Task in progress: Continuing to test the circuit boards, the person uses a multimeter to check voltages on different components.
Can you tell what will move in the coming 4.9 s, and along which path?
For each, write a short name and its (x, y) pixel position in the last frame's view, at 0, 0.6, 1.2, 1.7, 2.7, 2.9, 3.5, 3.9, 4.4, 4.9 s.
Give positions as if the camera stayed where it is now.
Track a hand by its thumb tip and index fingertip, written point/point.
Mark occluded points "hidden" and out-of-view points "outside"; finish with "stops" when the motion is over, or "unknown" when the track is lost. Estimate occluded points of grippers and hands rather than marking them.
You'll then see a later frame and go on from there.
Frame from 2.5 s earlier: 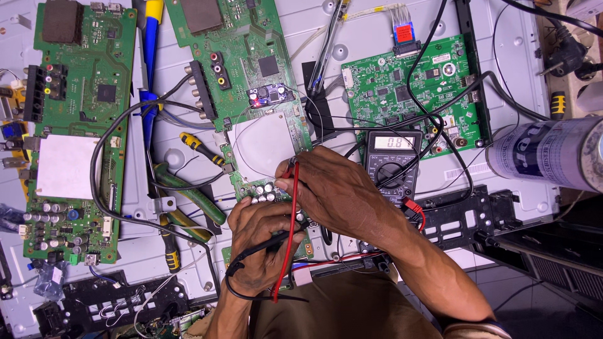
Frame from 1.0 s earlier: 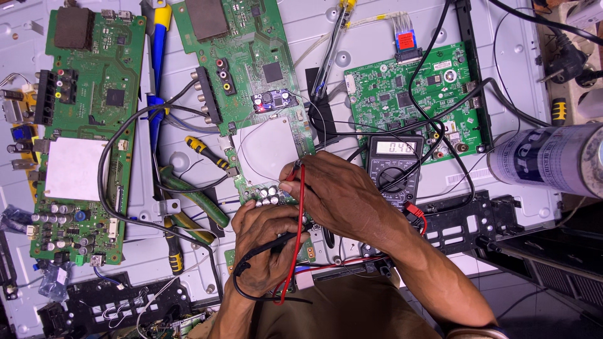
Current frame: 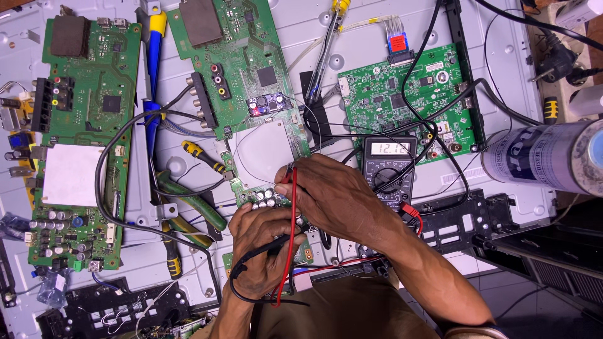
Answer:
red multimeter probe: (287, 175) (296, 176) (330, 182) (329, 184) (328, 180) stops
right hand: (284, 187)/(284, 185) (289, 189)/(290, 183) (316, 193)/(319, 192) (317, 193)/(318, 193) (316, 190)/(316, 192) (315, 189)/(319, 192) (315, 190)/(315, 189) (316, 190)/(316, 186) stops

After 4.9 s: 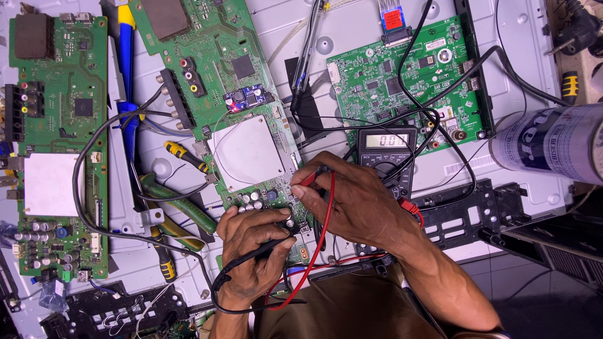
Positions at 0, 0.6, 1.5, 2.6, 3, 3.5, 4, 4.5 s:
right hand: (300, 191)/(299, 184) (298, 191)/(298, 185) (301, 193)/(302, 187) (304, 191)/(301, 186) (305, 190)/(315, 194) (309, 189)/(312, 193) (299, 191)/(297, 183) (299, 190)/(298, 186)

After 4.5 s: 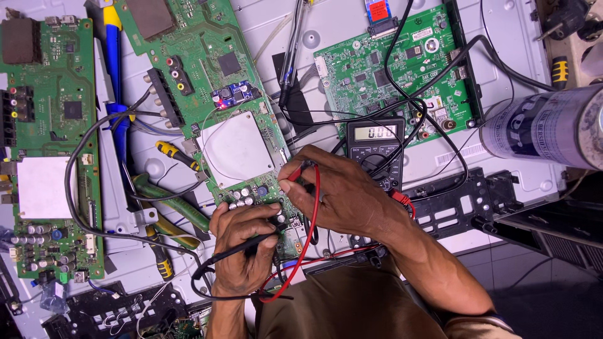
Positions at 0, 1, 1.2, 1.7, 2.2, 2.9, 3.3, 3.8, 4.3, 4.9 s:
red multimeter probe: (298, 172) (297, 175) (296, 175) (291, 171) stops

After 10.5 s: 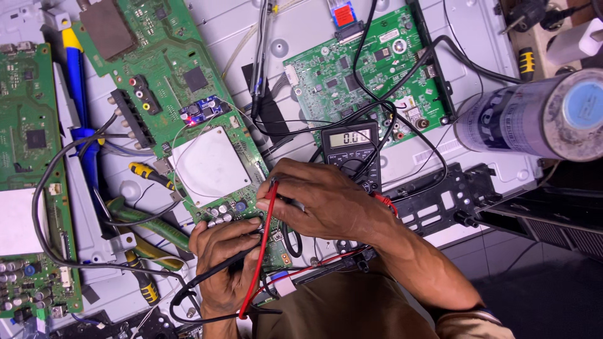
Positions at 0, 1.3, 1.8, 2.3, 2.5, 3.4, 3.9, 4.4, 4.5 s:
right hand: (263, 202)/(263, 196) (256, 205)/(256, 197) (255, 210)/(255, 201) (252, 212)/(255, 207) (254, 213)/(256, 206) (268, 208)/(267, 207) (269, 208)/(272, 206) stops

